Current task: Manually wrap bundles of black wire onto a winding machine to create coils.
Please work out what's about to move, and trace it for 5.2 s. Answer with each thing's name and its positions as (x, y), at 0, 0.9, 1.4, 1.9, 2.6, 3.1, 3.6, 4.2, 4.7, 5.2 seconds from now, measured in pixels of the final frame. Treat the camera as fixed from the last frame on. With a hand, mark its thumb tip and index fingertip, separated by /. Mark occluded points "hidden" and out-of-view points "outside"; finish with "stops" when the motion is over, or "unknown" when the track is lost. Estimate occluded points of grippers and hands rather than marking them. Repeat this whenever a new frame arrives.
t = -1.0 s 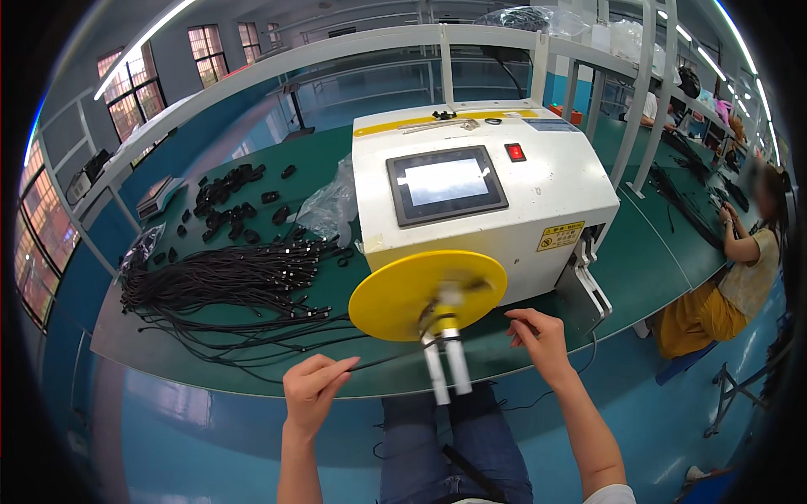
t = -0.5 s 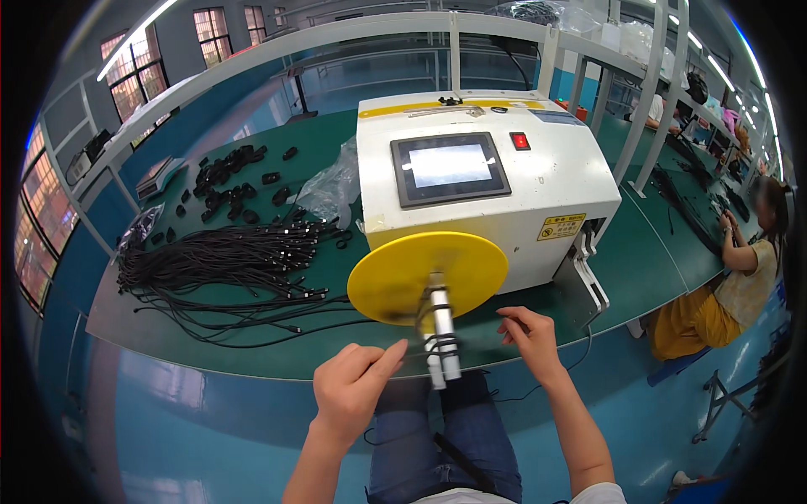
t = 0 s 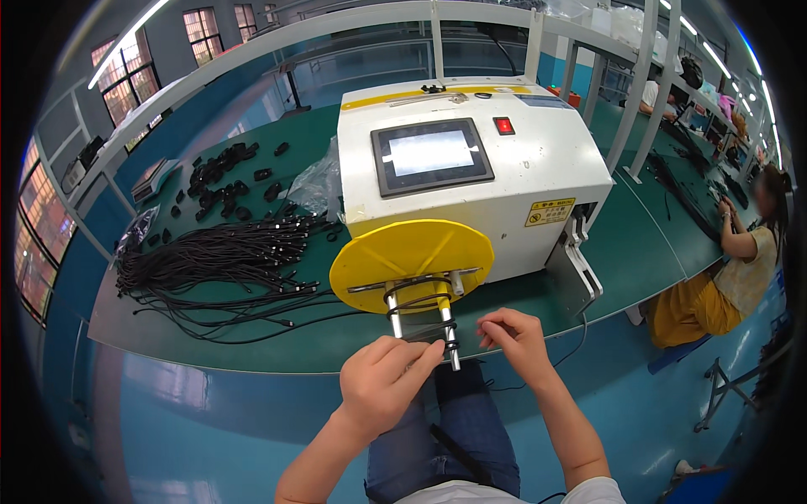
black cable: (422, 321) (422, 331) (441, 326) (424, 328) (451, 328) (435, 318) (436, 324) (428, 326) (442, 379) (433, 418)
left hand: (427, 364)/(442, 346) (420, 368)/(386, 309) (434, 355)/(427, 311) (398, 385)/(337, 291) (444, 348)/(441, 281) (415, 328)/(417, 282) (415, 336)/(410, 284) (415, 346)/(415, 301) (425, 382)/(431, 349) (453, 434)/(456, 417)
right hand: (488, 326)/(479, 321) (449, 346)/(464, 336) (444, 348)/(461, 335) (447, 346)/(464, 333) (444, 346)/(463, 337) (462, 296)/(463, 283) (437, 305)/(431, 295) (434, 324)/(431, 316) (447, 385)/(442, 371) (450, 427)/(451, 428)

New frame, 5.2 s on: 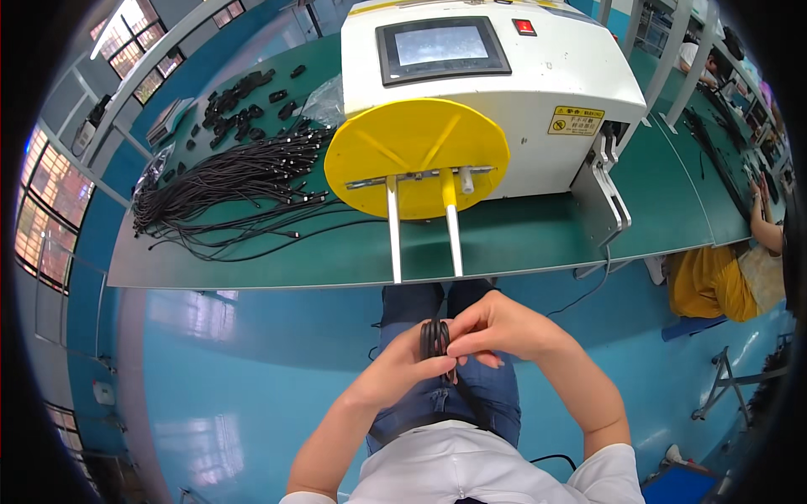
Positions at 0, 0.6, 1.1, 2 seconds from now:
black cable: (434, 340) (422, 331) (433, 369) hidden
left hand: (453, 361)/(460, 342) (447, 351)/(460, 335) (448, 387)/(444, 362) (436, 354)/(430, 347)
right hand: (450, 352)/(452, 353) (430, 336)/(440, 346) (438, 384)/(435, 380) (423, 357)/(421, 330)

